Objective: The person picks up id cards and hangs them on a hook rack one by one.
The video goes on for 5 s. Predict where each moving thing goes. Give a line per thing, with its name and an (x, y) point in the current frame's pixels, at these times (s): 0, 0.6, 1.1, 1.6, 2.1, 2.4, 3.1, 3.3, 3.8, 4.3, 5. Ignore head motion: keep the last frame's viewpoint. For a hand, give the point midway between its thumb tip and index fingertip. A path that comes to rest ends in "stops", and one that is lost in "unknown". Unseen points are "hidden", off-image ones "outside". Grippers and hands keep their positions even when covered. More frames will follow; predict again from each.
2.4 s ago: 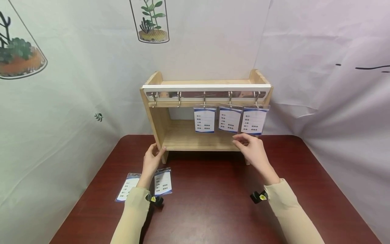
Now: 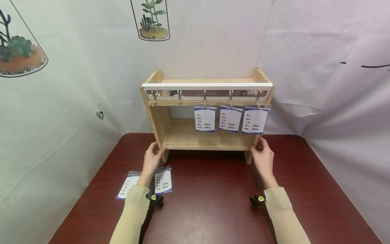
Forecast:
left hand: (159, 144) (159, 144) (159, 145) (157, 150) (159, 161) (164, 167) (165, 179) (165, 179) (163, 178) (162, 177) (160, 174)

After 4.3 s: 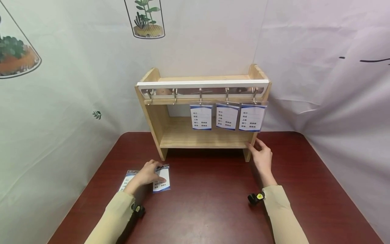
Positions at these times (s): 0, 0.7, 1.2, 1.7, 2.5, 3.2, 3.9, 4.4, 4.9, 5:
white and blue ID card in clear sleeve: (161, 178) (161, 178) (161, 178) (161, 178) (162, 176) (163, 170) (167, 163) (171, 156) (174, 140) (174, 139)
left hand: (160, 176) (158, 173) (158, 174) (157, 174) (157, 169) (158, 161) (160, 155) (164, 146) (163, 132) (163, 130)

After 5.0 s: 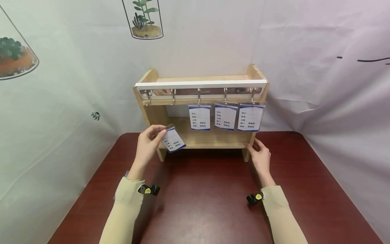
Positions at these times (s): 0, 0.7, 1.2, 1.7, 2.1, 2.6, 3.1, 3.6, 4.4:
white and blue ID card in clear sleeve: (172, 139) (170, 124) (169, 118) (173, 114) (174, 115) stops
left hand: (161, 130) (159, 113) (159, 105) (162, 100) (164, 100) (166, 101) (169, 103) stops

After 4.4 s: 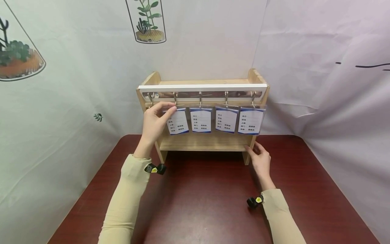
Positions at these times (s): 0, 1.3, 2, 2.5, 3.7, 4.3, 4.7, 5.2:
left hand: (172, 106) (170, 104) (170, 105) (171, 105) (162, 107) (163, 106) (164, 106) (164, 110)

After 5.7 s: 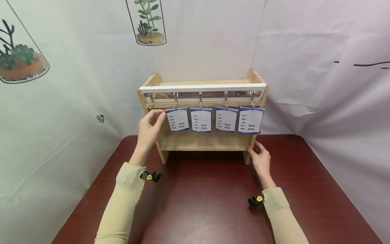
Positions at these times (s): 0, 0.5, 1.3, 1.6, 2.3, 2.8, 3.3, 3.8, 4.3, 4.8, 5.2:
left hand: (161, 112) (147, 119) (132, 135) (129, 143) (125, 162) (121, 173) (123, 178) (126, 179) (127, 180) (127, 178) (131, 172)

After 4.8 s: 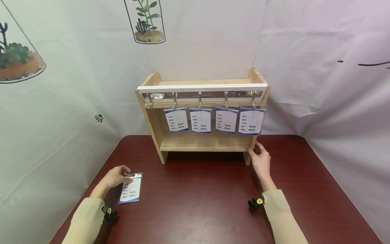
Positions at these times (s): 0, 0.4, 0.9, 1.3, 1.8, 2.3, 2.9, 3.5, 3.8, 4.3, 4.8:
white and blue ID card in clear sleeve: (131, 188) (134, 182) (137, 173) (141, 165) (141, 157) (144, 148) (148, 134) (149, 125) (150, 124) (153, 125) (154, 125)
left hand: (125, 179) (129, 173) (130, 162) (132, 155) (132, 146) (134, 135) (137, 121) (136, 110) (137, 107) (140, 107) (141, 107)

